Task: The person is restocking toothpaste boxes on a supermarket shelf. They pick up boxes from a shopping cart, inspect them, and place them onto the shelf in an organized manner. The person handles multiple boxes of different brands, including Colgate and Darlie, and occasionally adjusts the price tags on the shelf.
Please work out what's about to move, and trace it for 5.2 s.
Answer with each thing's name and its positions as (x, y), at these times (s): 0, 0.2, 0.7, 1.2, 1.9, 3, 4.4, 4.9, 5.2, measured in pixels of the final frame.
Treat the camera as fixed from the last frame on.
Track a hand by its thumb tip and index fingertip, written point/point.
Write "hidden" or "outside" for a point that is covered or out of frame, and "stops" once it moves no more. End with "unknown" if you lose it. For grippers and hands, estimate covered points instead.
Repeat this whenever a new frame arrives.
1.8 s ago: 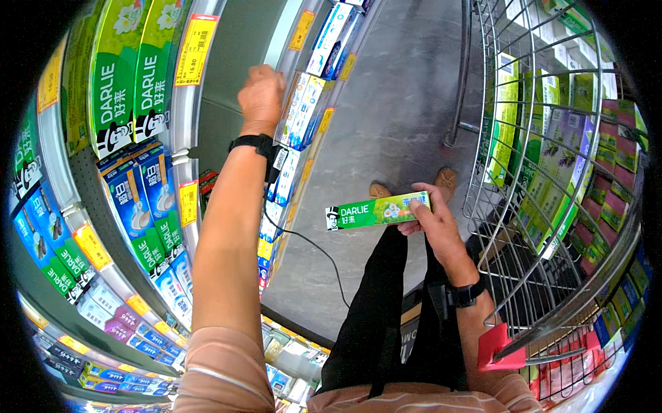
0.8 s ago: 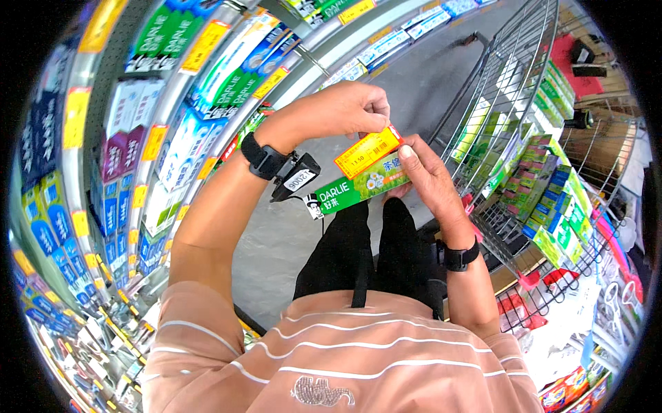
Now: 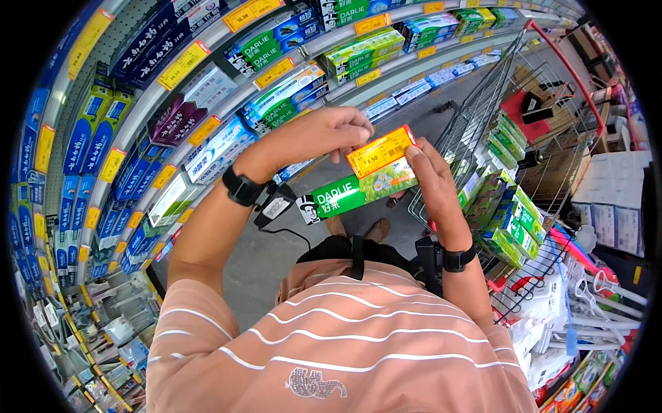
green Darlie toothpaste box: (360, 190) (355, 184) (344, 173) (339, 167) (331, 171) (346, 143) (338, 155) (356, 179) (371, 180)
yellow price tag: (381, 152) (382, 144) (370, 130) (356, 123) (340, 123) (302, 114) (297, 125) (329, 162) (335, 153)
left hand: (370, 136)/(372, 137) (357, 152)/(364, 141) (340, 139)/(346, 127) (324, 132)/(330, 122) (305, 134)/(310, 124) (273, 125)/(281, 125) (282, 139)/(290, 138) (317, 168)/(318, 170) (325, 157)/(325, 158)
right hand: (413, 147)/(399, 154) (413, 141)/(398, 148) (405, 127)/(386, 130) (398, 122)/(381, 126) (392, 126)/(375, 130) (408, 118)/(386, 127) (393, 135)/(371, 142) (381, 163)/(376, 165) (388, 160)/(377, 162)

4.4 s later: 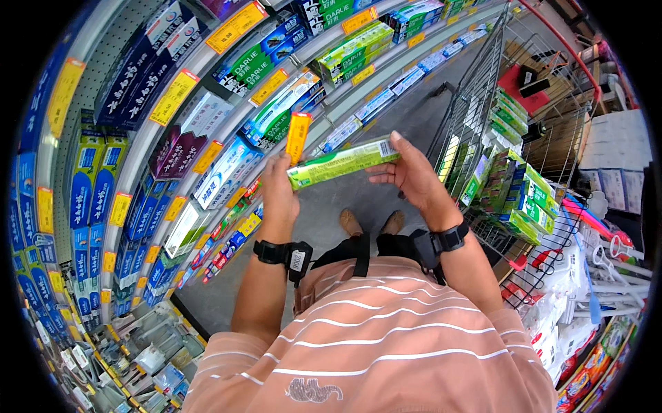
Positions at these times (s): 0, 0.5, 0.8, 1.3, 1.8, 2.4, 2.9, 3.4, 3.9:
green Darlie toothpaste box: (343, 163) (365, 181) (380, 179) (374, 186) (363, 181) (354, 166) (341, 166) (338, 163) (341, 160)
yellow price tag: (297, 138) (336, 168) (339, 157) (332, 148) (328, 156) (325, 160) stops
left hand: (285, 155)/(293, 153) (324, 176)/(326, 177) (331, 163)/(331, 164) (325, 152)/(323, 151) (319, 157)/(318, 155) (317, 164)/(315, 159) stops
right hand: (397, 135)/(375, 145) (387, 162)/(383, 164) (393, 156)/(383, 160) (381, 162)/(371, 172) (365, 150)/(357, 153) (339, 139)/(338, 145) (327, 139)/(328, 143) (331, 134)/(330, 142) (333, 131)/(329, 139)

